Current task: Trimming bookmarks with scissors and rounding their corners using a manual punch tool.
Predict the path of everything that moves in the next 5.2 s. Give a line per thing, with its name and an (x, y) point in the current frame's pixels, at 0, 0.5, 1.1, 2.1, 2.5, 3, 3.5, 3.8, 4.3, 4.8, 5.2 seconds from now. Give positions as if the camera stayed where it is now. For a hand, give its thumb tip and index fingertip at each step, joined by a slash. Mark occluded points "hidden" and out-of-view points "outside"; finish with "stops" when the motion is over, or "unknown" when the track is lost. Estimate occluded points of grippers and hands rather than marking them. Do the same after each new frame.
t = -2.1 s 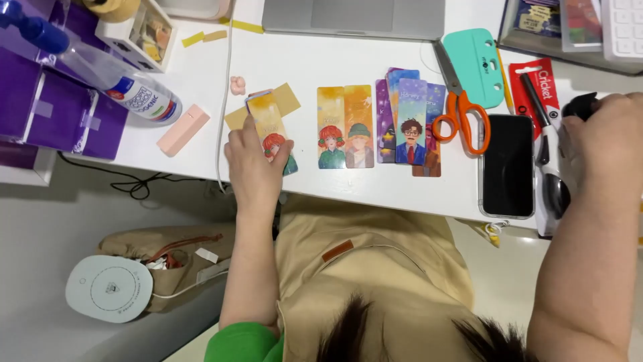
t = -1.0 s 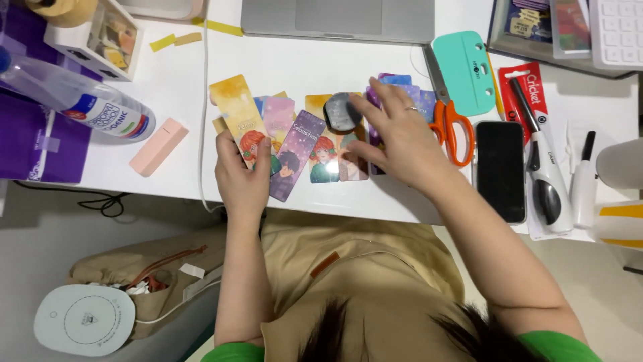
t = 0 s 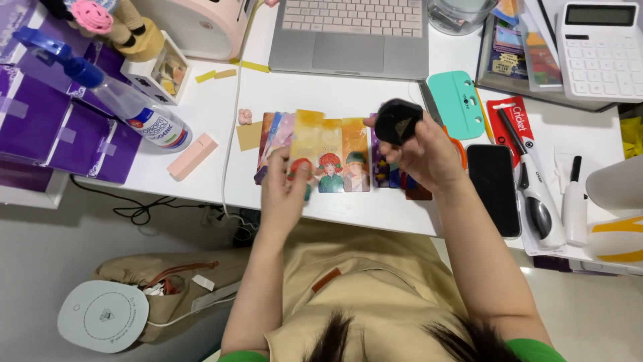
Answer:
black corner rounder punch: (398, 122) (428, 178) (423, 192) (426, 202) (456, 191) (422, 208) (415, 206) (408, 213) stops
yellow bookmark with red-haired girl: (305, 153) (347, 206) (379, 232) (390, 238) (385, 232) (365, 187) (340, 217) (347, 222) stops
left hand: (306, 167)/(300, 155) (348, 224)/(340, 198) (370, 246)/(372, 202) (380, 252)/(382, 209) (379, 247)/(369, 197) (342, 256)/(351, 204) (365, 216)/(359, 236) (376, 219)/(368, 244) (374, 220)/(364, 236) stops
right hand: (416, 124)/(390, 109) (429, 177)/(428, 153) (438, 201)/(428, 179) (441, 199)/(426, 208) (485, 183)/(437, 176) (452, 198)/(420, 189) (433, 196)/(422, 213) (416, 204)/(404, 208) (405, 216)/(403, 228) (417, 212)/(412, 222) (411, 219)/(411, 231)

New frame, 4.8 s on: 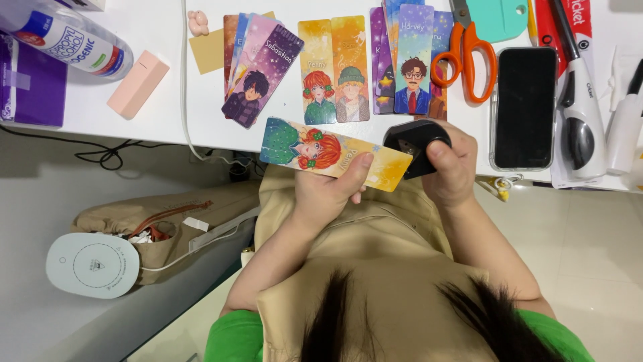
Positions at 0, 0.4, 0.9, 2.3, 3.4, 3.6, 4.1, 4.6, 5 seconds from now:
black corner rounder punch: (418, 146) (417, 151) (414, 153) (424, 130) (476, 118) (423, 127) (407, 83) (403, 106) (449, 97)
yellow bookmark with red-haired girl: (335, 155) (339, 152) (332, 149) (389, 177) (476, 68) (370, 85) (328, 39) (320, 82) (253, 25)
left hand: (371, 155)/(363, 170) (372, 157)/(362, 171) (376, 153)/(363, 171) (381, 172)/(383, 177) (287, 146)/(397, 115) (372, 108)/(374, 116) (358, 87)/(351, 104) (361, 109)/(351, 129) (295, 90)/(227, 34)
right hand: (425, 143)/(418, 155) (418, 153)/(416, 167) (416, 152)/(413, 168) (422, 126)/(422, 143) (507, 115)/(468, 119) (450, 124)/(424, 105) (417, 68)/(402, 97) (406, 99)/(400, 123) (463, 93)/(442, 110)

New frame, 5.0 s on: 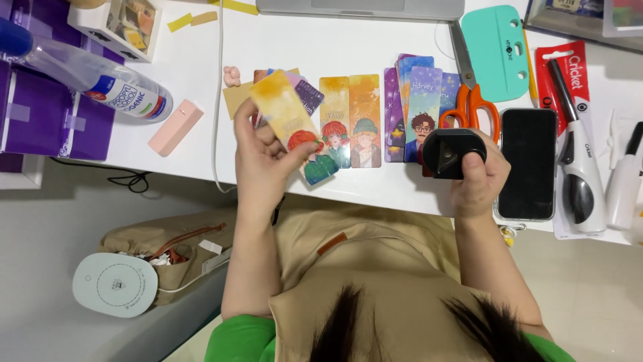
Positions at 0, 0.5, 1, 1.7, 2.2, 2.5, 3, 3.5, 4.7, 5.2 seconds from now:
black corner rounder punch: (454, 154) (454, 156) (448, 155) (433, 146) (438, 156) (441, 159) (441, 160) (427, 185) (408, 218) (440, 216)
yellow bookmark with red-haired girl: (294, 128) (341, 129) stops
purple Sebastian bookmark: (307, 97) (296, 106) (268, 111) (383, 189) (393, 199) (396, 201) (396, 199) (360, 160) (362, 167) (346, 163)
left hand: (316, 146)/(261, 98) (303, 124)/(273, 101) (270, 130)/(247, 117) (368, 196)/(359, 188) (375, 200)/(377, 165) (380, 201)/(385, 168) (384, 201)/(386, 164) (361, 170)/(341, 153) (365, 180)/(344, 169) (343, 175)/(326, 168)
right hand: (467, 153)/(448, 163) (468, 155)/(452, 171) (458, 156)/(446, 170) (449, 141)/(423, 164) (450, 153)/(431, 168) (451, 159)/(433, 170) (447, 158)/(435, 167) (437, 187)/(417, 191) (406, 224)/(408, 244) (454, 231)/(414, 222)

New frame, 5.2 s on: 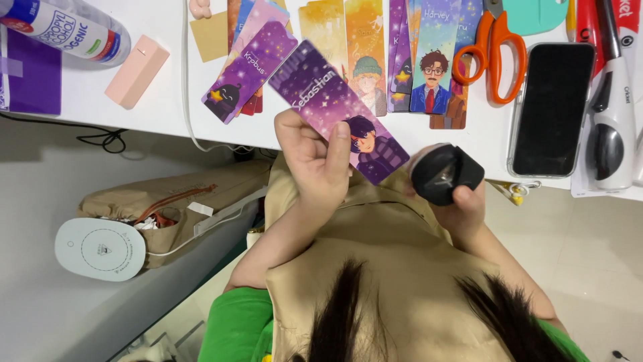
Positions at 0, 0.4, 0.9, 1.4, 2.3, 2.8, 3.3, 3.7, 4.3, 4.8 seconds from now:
black corner rounder punch: (446, 174) (470, 169) (478, 134) (451, 144) (460, 141) (458, 145) (461, 148) (466, 132) (448, 157) (451, 159)
purple Sebastian bookmark: (339, 113) (389, 205) (385, 179) (397, 179) (399, 173) (404, 177) (407, 184) (388, 151) (375, 115) (379, 119)
left hand: (336, 128)/(315, 119) (283, 185)/(371, 136) (386, 172)/(397, 156) (395, 171)/(408, 121) (399, 163)/(408, 113) (402, 172)/(412, 125) (409, 174)/(419, 128) (383, 134)/(363, 77) (400, 149)/(374, 102) (408, 155)/(396, 143)
right hand: (463, 191)/(416, 182) (493, 175)/(461, 158) (496, 141)/(472, 124) (462, 142)/(433, 144) (470, 141)/(466, 156) (472, 147)/(443, 153) (474, 149)/(445, 156) (485, 134)/(470, 147) (461, 148)/(445, 169) (464, 153)/(435, 161)

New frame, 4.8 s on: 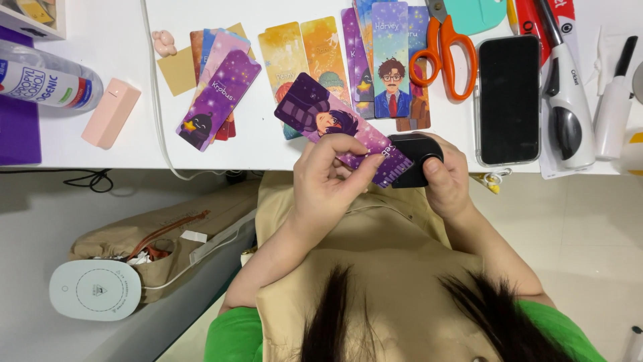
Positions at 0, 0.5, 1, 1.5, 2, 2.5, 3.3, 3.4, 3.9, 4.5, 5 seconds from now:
black corner rounder punch: (417, 160) (419, 162) (421, 161) (428, 155) (426, 155) (423, 153) (423, 155) (420, 155) (456, 123) (449, 132) (439, 133)
purple Sebastian bookmark: (344, 130) (346, 130) (349, 128) (338, 126) (350, 127) (349, 123) (350, 123) (349, 123) (326, 105) (327, 116) (330, 119)
left hand: (376, 161)/(362, 150) (382, 160)/(365, 151) (383, 158)/(367, 149) (367, 154)/(353, 147) (379, 154)/(362, 141) (384, 159)/(366, 139) (387, 161)/(368, 140) (387, 160)/(368, 139) (344, 131)/(342, 91) (350, 143)/(337, 106) (349, 145)/(340, 109)
right hand: (426, 153)/(404, 163) (423, 160)/(406, 169) (420, 162)/(411, 172) (434, 157)/(428, 167) (431, 154)/(414, 161) (444, 147)/(412, 165) (430, 152)/(404, 155) (428, 148)/(405, 155) (471, 114)/(437, 136) (464, 120)/(442, 151) (453, 132)/(438, 150)

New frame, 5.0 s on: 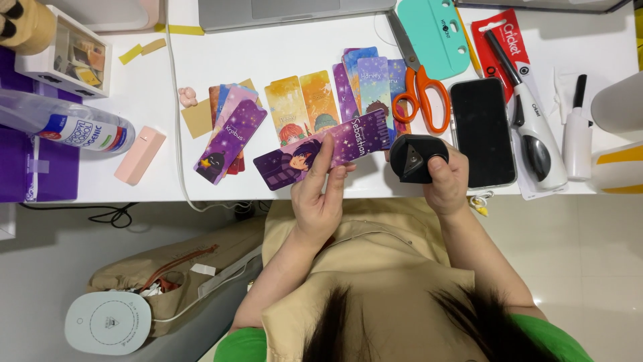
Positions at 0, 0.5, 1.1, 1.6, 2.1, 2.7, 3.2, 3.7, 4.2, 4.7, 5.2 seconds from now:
black corner rounder punch: (418, 158) (411, 152) (400, 157) (418, 154) (415, 159) (411, 163) (412, 169) (421, 166) (417, 167) (413, 170) (426, 157)
purple Sebastian bookmark: (321, 149) (322, 148) (366, 202) (371, 190) (373, 198) (373, 201) (370, 204) (370, 202) (374, 203) (371, 203) (365, 200)
left hand: (339, 170)/(329, 140) (352, 173)/(331, 153) (364, 185)/(362, 177) (350, 178)/(381, 178) (367, 189)/(365, 148) (371, 188)/(373, 155) (370, 191)/(372, 158) (370, 191)/(372, 157) (374, 191)/(376, 158) (370, 190)/(372, 158) (366, 188)/(366, 155)
right hand: (429, 156)/(420, 173) (419, 161)/(404, 162) (410, 163)/(400, 143) (428, 153)/(415, 138) (429, 155)/(410, 150) (422, 159)/(405, 157) (416, 163)/(406, 161) (429, 161)/(421, 165) (421, 165)/(410, 169) (415, 166)/(404, 167) (436, 152)/(425, 161)

